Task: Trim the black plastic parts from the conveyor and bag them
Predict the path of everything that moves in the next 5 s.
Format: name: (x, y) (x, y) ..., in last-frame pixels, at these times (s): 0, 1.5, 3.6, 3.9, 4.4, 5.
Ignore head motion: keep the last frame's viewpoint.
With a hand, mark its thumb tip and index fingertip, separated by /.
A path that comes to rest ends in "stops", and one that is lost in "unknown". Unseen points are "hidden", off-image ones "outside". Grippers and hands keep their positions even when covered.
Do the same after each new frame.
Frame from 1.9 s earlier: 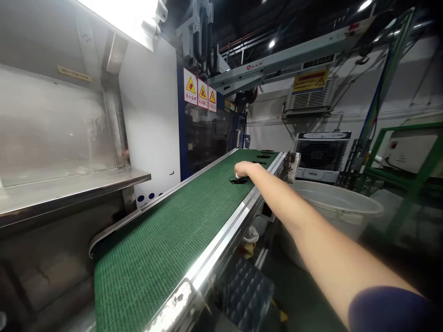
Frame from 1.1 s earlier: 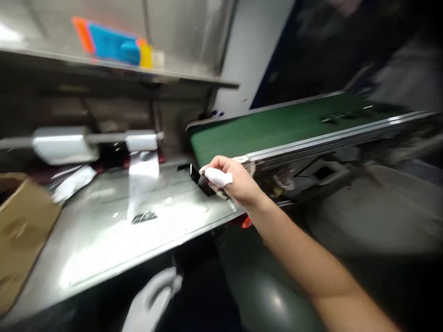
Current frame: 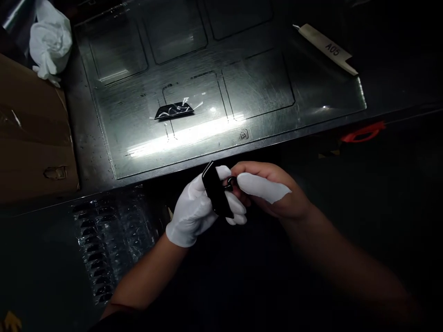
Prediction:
black plastic part: (217, 191) (206, 205) outside (6, 294) (114, 247) (219, 201)
cream utility knife marked A05: (327, 48) (327, 48) hidden hidden hidden (339, 17)
small black plastic sprue: (231, 183) (216, 204) hidden hidden hidden hidden
left hand: (202, 193)/(226, 170) (172, 211)/(218, 184) outside/(11, 270) outside/(11, 267) unknown
right hand: (234, 178)/(229, 186) (229, 216)/(218, 213) outside unknown

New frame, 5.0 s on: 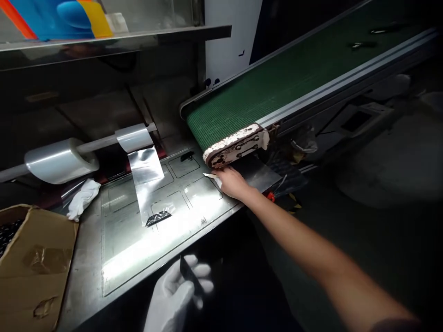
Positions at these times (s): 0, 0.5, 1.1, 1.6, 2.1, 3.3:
black plastic part: (192, 278) (155, 287) (160, 303) (164, 300) (164, 296) (175, 293)
cream utility knife marked A05: (213, 176) (167, 257) (169, 290) (178, 287) (179, 289) (170, 274)
left hand: (192, 273)/(191, 257) (151, 288)/(162, 263) (156, 306)/(170, 279) (159, 303)/(176, 276) (157, 298)/(174, 275) (175, 294)/(184, 276)
right hand: (223, 181)/(213, 174) (193, 243)/(184, 235) (180, 325)/(179, 298) (199, 314)/(191, 294) (196, 307)/(189, 290) (200, 259)/(175, 264)

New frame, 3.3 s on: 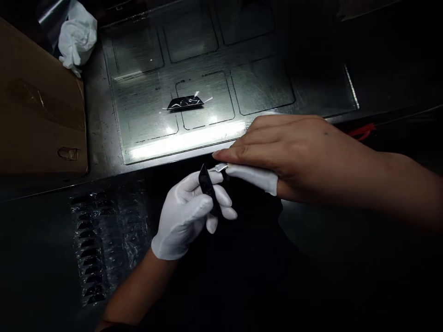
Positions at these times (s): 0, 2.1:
black plastic part: (209, 191) (177, 172)
left hand: (212, 193)/(222, 177) (176, 171)/(177, 158)
right hand: (251, 167)/(212, 161) (230, 173)/(221, 169)

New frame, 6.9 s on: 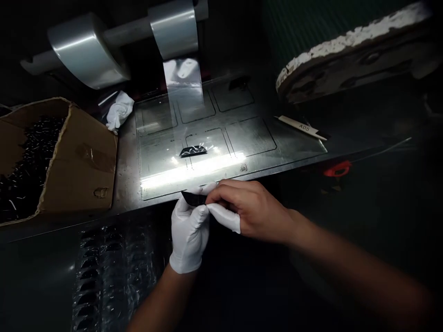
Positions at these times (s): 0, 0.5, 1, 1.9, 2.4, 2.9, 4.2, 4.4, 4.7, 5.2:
black plastic part: (195, 198) (251, 153) (277, 149) (207, 154) stops
film-wrapped black plastic part: (194, 150) (206, 156) (219, 162) (214, 167) (212, 168) (212, 168) (209, 213) (206, 221) (170, 244) (96, 271)
cream utility knife marked A05: (302, 127) (302, 127) (302, 127) (302, 127) (295, 127) (213, 155) (274, 136) stops
strip of clear plastic film: (186, 97) (186, 97) (200, 120) (198, 113) stops
left hand: (205, 202)/(198, 188) (203, 165)/(203, 145) (216, 165)/(220, 163) (211, 188)/(218, 175) (185, 170)/(189, 162) (190, 166)/(190, 155) (203, 212)/(210, 210) (203, 232)/(188, 215) (171, 248)/(171, 246) (91, 262)/(96, 265)
right hand: (213, 210)/(209, 209) (241, 172)/(247, 172) (274, 167)/(279, 165) (231, 147)/(222, 146) (305, 132)/(298, 126) (225, 155)/(210, 151) (237, 223)/(225, 206) (212, 244)/(215, 232) (184, 256)/(188, 248) (196, 240)/(196, 230)

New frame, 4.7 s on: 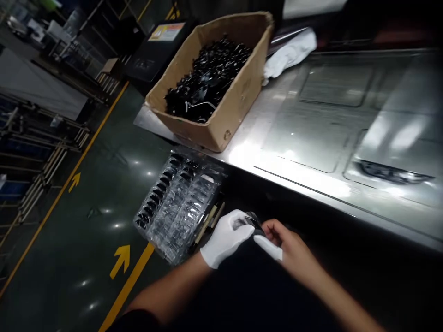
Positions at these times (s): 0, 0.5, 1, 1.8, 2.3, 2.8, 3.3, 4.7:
black plastic part: (393, 172) (393, 172) (393, 172) (393, 172) (393, 172) (393, 172) (393, 172) (402, 188)
film-wrapped black plastic part: (253, 223) (179, 188) (183, 185) (186, 185) (186, 185) (186, 185) (186, 185) hidden
strip of clear plastic film: (408, 125) (408, 125) (408, 125) (408, 125) (408, 125) (408, 125) (408, 125) (422, 106)
left hand: (259, 230)/(254, 226) (177, 180)/(178, 184) (183, 180)/(182, 184) (227, 209)/(226, 209) (270, 222)/(274, 217) (207, 215)/(199, 207) (206, 207)/(202, 210) outside
right hand: (258, 242)/(262, 239) (269, 238)/(268, 228) (290, 244)/(285, 232) (293, 245)/(288, 233) (298, 246)/(292, 236) (289, 243)/(285, 234) (288, 243)/(284, 235) (311, 255)/(302, 240)

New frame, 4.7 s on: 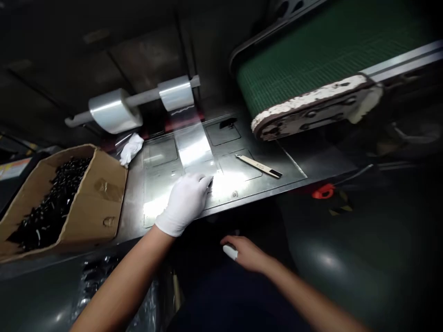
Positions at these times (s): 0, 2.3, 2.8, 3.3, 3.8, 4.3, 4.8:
black plastic part: hidden outside outside (278, 153) (205, 227) (212, 231) (213, 234)
right hand: (227, 251)/(220, 244) outside outside (307, 136)/(302, 142) (213, 219)/(217, 224) (225, 222)/(225, 230) (225, 226)/(227, 235)

